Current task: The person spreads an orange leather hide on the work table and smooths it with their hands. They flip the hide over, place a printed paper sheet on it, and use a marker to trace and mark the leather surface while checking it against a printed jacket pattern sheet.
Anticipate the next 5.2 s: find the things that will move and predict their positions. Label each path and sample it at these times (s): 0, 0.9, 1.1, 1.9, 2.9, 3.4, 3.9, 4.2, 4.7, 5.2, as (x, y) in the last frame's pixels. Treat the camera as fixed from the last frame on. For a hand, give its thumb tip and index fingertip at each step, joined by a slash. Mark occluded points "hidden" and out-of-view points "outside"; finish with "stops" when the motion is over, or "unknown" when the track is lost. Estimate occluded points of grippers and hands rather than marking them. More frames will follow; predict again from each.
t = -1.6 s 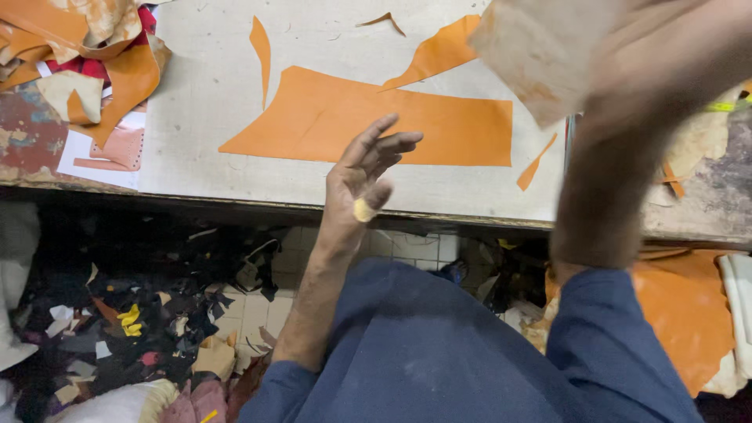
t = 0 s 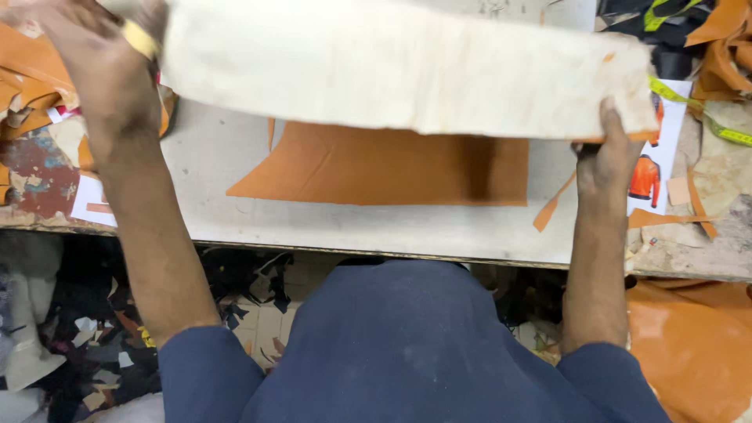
cream-backed leather sleeve panel: (405, 68) (377, 122) (376, 124) (382, 116) (379, 126) (365, 135) (366, 136) (366, 138) (367, 139) (369, 131)
left hand: (158, 20)/outside (288, 123)/(273, 92) (252, 130)/(223, 113) (246, 145)/(218, 120) (242, 166)/(207, 128) (245, 175)/(219, 139) (240, 176)/(212, 142) (242, 174)/(214, 140) (240, 171)/(214, 142) (238, 131)/(194, 98)
right hand: (609, 102)/(617, 86) (494, 146)/(498, 124) (524, 174)/(547, 163) (528, 178)/(549, 170) (524, 185)/(540, 173) (530, 174)/(541, 164) (522, 185)/(537, 185) (523, 187)/(535, 193) (528, 184)/(549, 181) (525, 164)/(554, 152)

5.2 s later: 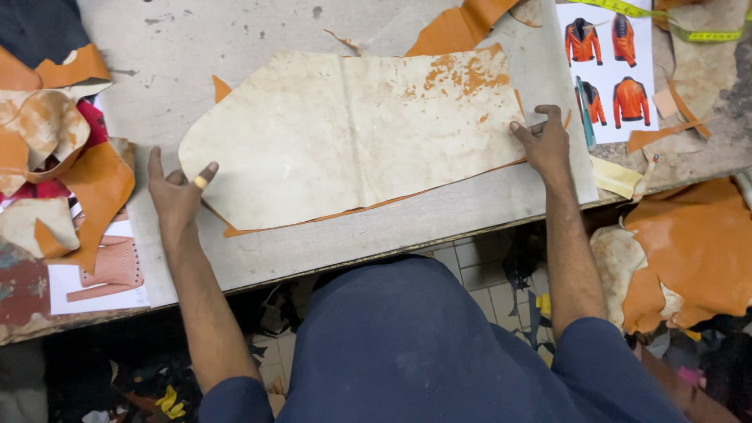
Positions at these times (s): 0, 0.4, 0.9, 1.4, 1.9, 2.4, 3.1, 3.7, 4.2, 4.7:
cream-backed leather sleeve panel: (355, 132) (368, 187) (393, 197) (388, 199) (379, 193) (375, 189) (383, 187) (379, 190) (376, 194) (373, 188)
left hand: (217, 166)/(158, 144) (210, 210)/(202, 199) (273, 189)/(256, 186) (301, 138)/(297, 142) (290, 138)/(286, 137) (279, 134)/(273, 133) (281, 137)/(276, 138) (282, 138)/(279, 138) (274, 142)/(269, 141) (272, 132)/(266, 133)
right hand: (512, 126)/(537, 107) (528, 156)/(525, 135) (531, 166)/(529, 151) (533, 126)/(542, 133) (520, 106)/(526, 113) (515, 106)/(521, 114) (515, 114)/(522, 118) (514, 107)/(523, 116) (506, 110)/(516, 119) (503, 108)/(512, 117)

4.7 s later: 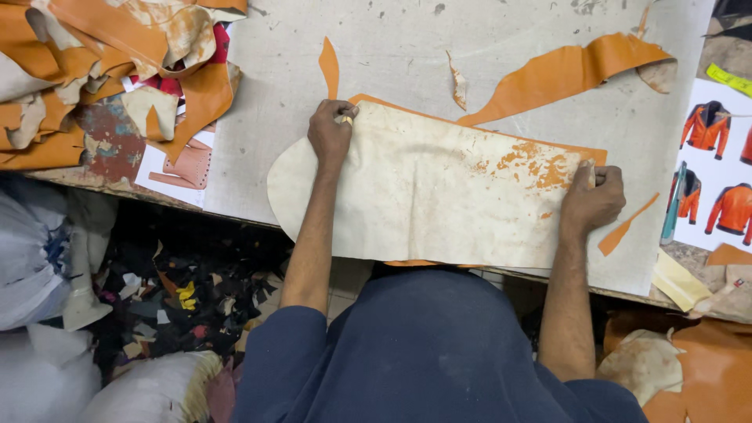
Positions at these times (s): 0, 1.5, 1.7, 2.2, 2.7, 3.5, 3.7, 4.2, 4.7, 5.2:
teal utility knife: (674, 202) (674, 202) (674, 202) (674, 202) (674, 202) (677, 191) (692, 185) (600, 170) (595, 164) (593, 164)
left hand: (355, 105)/(350, 105) (354, 105)/(349, 103) (355, 103)/(350, 102) (355, 106)/(352, 103) (351, 110)/(348, 108) (352, 110)/(347, 109) (350, 109)/(347, 107) (515, 140)/(543, 121) (588, 159)/(609, 159) (581, 160)/(609, 155)
right hand: (587, 164)/(592, 177) (585, 165)/(592, 179) (586, 167)/(593, 179) (587, 168)/(595, 177) (587, 179)/(594, 185) (671, 195)/(683, 197) (681, 191)/(696, 193) (599, 182)/(608, 185) (596, 181)/(599, 182) (595, 185)/(598, 183)

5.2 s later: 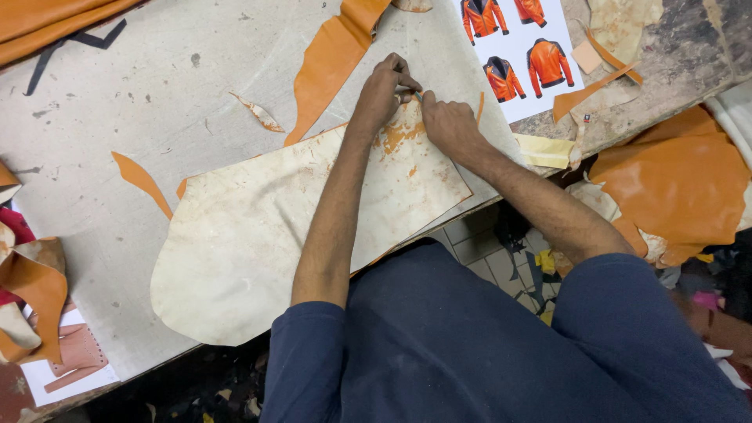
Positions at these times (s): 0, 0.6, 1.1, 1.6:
teal utility knife: (419, 96) (420, 97) (477, 183) (453, 139)
left hand: (406, 100)/(422, 83) (411, 102)/(418, 88) (413, 100)/(421, 87) (430, 56)/(432, 45)
right hand: (434, 111)/(435, 108) (433, 111)/(436, 110) (489, 195)/(492, 196) (456, 150)/(464, 149)

